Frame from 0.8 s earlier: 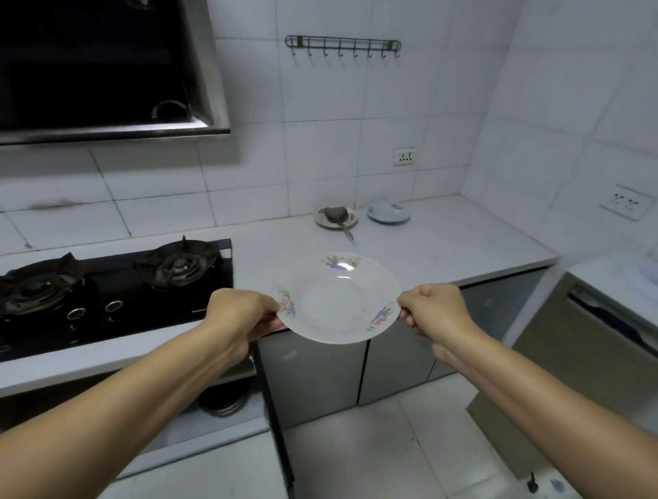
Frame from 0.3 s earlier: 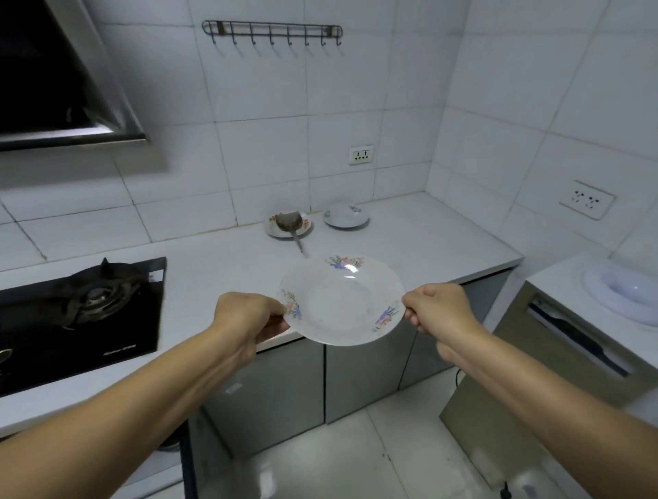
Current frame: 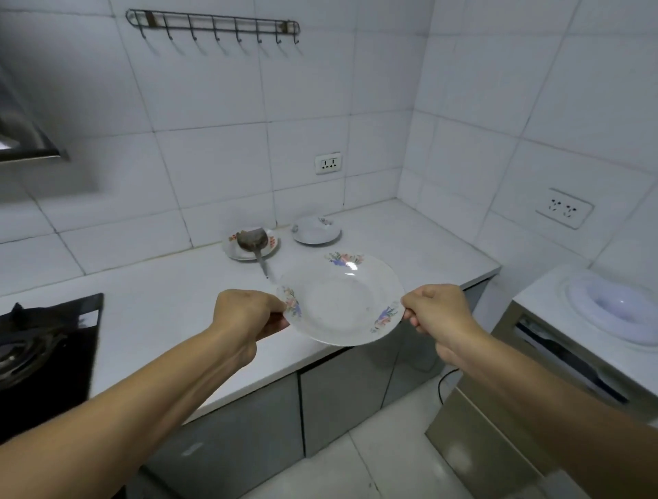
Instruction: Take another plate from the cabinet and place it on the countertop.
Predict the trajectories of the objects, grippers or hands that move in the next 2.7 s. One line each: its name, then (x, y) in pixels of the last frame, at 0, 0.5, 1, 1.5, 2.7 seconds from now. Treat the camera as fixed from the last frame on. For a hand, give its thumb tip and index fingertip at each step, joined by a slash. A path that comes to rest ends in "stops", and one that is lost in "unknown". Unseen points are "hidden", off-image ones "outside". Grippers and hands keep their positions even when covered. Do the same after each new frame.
white floral plate: (342, 298) (360, 238) (347, 221) (325, 216) (315, 225)
left hand: (285, 306)/(283, 307) (323, 245)/(318, 245) (318, 230)/(316, 229) (303, 224)/(301, 223) (295, 235)/(295, 231)
right hand: (407, 305)/(400, 311) (408, 243)/(402, 246) (384, 223)/(381, 224) (354, 217)/(352, 220) (339, 223)/(340, 227)

